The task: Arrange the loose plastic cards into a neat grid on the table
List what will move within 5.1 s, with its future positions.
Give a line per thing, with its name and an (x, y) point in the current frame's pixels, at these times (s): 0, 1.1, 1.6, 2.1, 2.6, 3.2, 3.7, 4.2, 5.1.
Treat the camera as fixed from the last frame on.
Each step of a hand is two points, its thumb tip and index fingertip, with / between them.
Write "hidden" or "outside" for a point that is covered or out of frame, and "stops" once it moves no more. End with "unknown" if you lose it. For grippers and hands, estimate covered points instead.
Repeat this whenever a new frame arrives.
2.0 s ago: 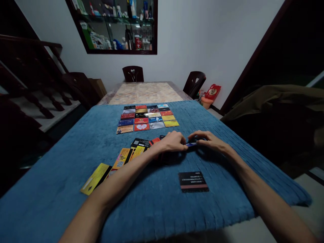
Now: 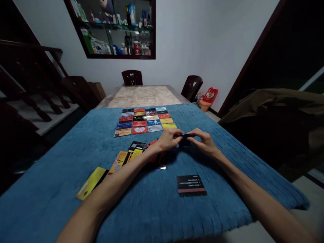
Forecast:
dark blue card: (184, 138) (180, 135) (179, 135) (178, 129) (174, 126) (172, 133) stops
left hand: (180, 137)/(184, 138) (172, 136)/(174, 133) (172, 136)/(175, 133) (171, 130)/(174, 124) (168, 130)/(168, 121) (168, 137)/(171, 132) (168, 135)/(169, 135) (169, 136)/(169, 135) (194, 184)/(189, 175)
right hand: (187, 138)/(185, 137) (186, 140)/(185, 130) (186, 140)/(182, 129) (184, 135)/(181, 121) (179, 131)/(176, 122) (178, 136)/(174, 131) stops

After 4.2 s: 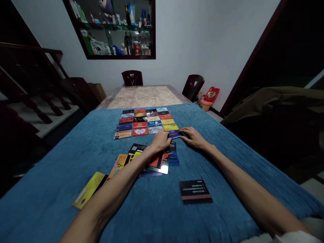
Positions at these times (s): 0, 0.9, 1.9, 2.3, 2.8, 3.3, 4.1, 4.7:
black card with pink stripe: (195, 191) (196, 190) (180, 152) (167, 146) (163, 144) (164, 145) (161, 143) (163, 140)
left hand: (170, 138)/(170, 137) (199, 191)/(193, 180) (177, 161)/(172, 159) (163, 147)/(161, 152) (160, 141)/(157, 147) (156, 147)/(158, 146) (152, 142)/(156, 142) (151, 144)/(158, 135)
right hand: (180, 137)/(177, 133) (180, 137)/(177, 132) (181, 135)/(177, 132) (173, 144)/(166, 143) (170, 146)/(167, 142) (171, 145)/(168, 139) (167, 147)/(163, 135) (169, 145)/(165, 132)

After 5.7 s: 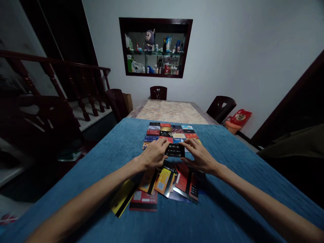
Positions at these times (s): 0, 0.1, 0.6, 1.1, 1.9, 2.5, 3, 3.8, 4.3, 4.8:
black card with pink stripe: (175, 150) (172, 146) (159, 127) (156, 121) stops
left hand: (166, 157)/(171, 147) (163, 153)/(168, 144) (153, 133)/(157, 127) (151, 124)/(154, 120) (151, 125)/(154, 124) (151, 124)/(153, 122) (152, 129)/(154, 128) (163, 160)/(164, 163) (159, 168)/(159, 173) (160, 172)/(157, 177)
right hand: (182, 156)/(177, 141) (178, 152)/(173, 139) (164, 134)/(161, 126) (161, 124)/(157, 121) (159, 125)/(157, 123) (160, 124)/(158, 123) (162, 130)/(158, 128) (173, 177)/(163, 171) (174, 184)/(162, 176) (171, 182)/(164, 178)

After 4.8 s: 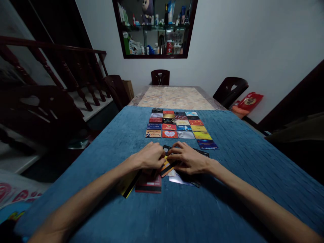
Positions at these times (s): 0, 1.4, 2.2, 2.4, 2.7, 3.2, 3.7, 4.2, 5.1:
golden yellow card with black stripe: (168, 167) (169, 152) (169, 149) (169, 145) (169, 143) (170, 141) (178, 138) (202, 132) (204, 134)
left hand: (163, 159)/(161, 163) (158, 153)/(162, 157) (157, 150)/(160, 154) (158, 145)/(163, 147) (159, 142)/(166, 141) (161, 141)/(167, 134) (171, 145)/(178, 133) (192, 137)/(195, 132) (199, 138)/(197, 137)
right hand: (174, 168)/(167, 164) (176, 150)/(170, 149) (178, 151)/(170, 143) (178, 149)/(171, 137) (177, 148)/(172, 135) (178, 145)/(172, 131) (183, 144)/(178, 129) (203, 139)/(199, 126) (209, 137)/(204, 133)

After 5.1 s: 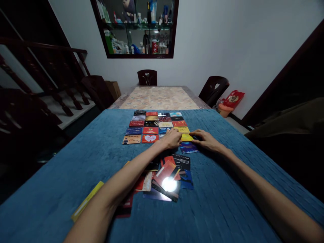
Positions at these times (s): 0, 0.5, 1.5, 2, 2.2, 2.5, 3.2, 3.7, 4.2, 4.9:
red card with gold lettering: (167, 175) (167, 175) (170, 174) (173, 173) (174, 172) (173, 161) (167, 161) (167, 163) (167, 160) (167, 150)
left hand: (181, 141)/(180, 140) (180, 139)/(180, 138) (175, 188)/(168, 172) (171, 186)/(166, 177) (170, 183)/(165, 179) (161, 166)/(160, 174) (154, 160)/(165, 158) (154, 160)/(162, 162) (153, 157)/(163, 157) (158, 157)/(166, 147)
right hand: (191, 140)/(187, 135) (192, 139)/(188, 136) (173, 179)/(164, 168) (172, 184)/(165, 169) (173, 181)/(166, 169) (177, 166)/(171, 164) (179, 164)/(172, 156) (178, 165)/(171, 157) (175, 167)/(171, 154) (174, 158)/(169, 142)

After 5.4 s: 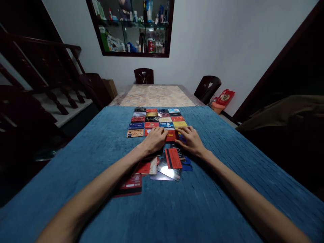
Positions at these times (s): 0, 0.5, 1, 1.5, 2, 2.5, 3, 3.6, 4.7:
left hand: (165, 136)/(167, 135) (166, 140)/(166, 141) (166, 142)/(165, 144) (166, 141)/(165, 143) (167, 142)/(166, 142) (167, 151)/(168, 149) (163, 164)/(165, 158) (160, 163)/(164, 159) (163, 163)/(169, 160)
right hand: (175, 140)/(174, 130) (175, 142)/(173, 136) (176, 143)/(175, 139) (182, 143)/(176, 138) (182, 142)/(177, 138) (177, 146)/(177, 144) (164, 166)/(174, 157) (169, 163)/(171, 158) (174, 163)/(173, 163)

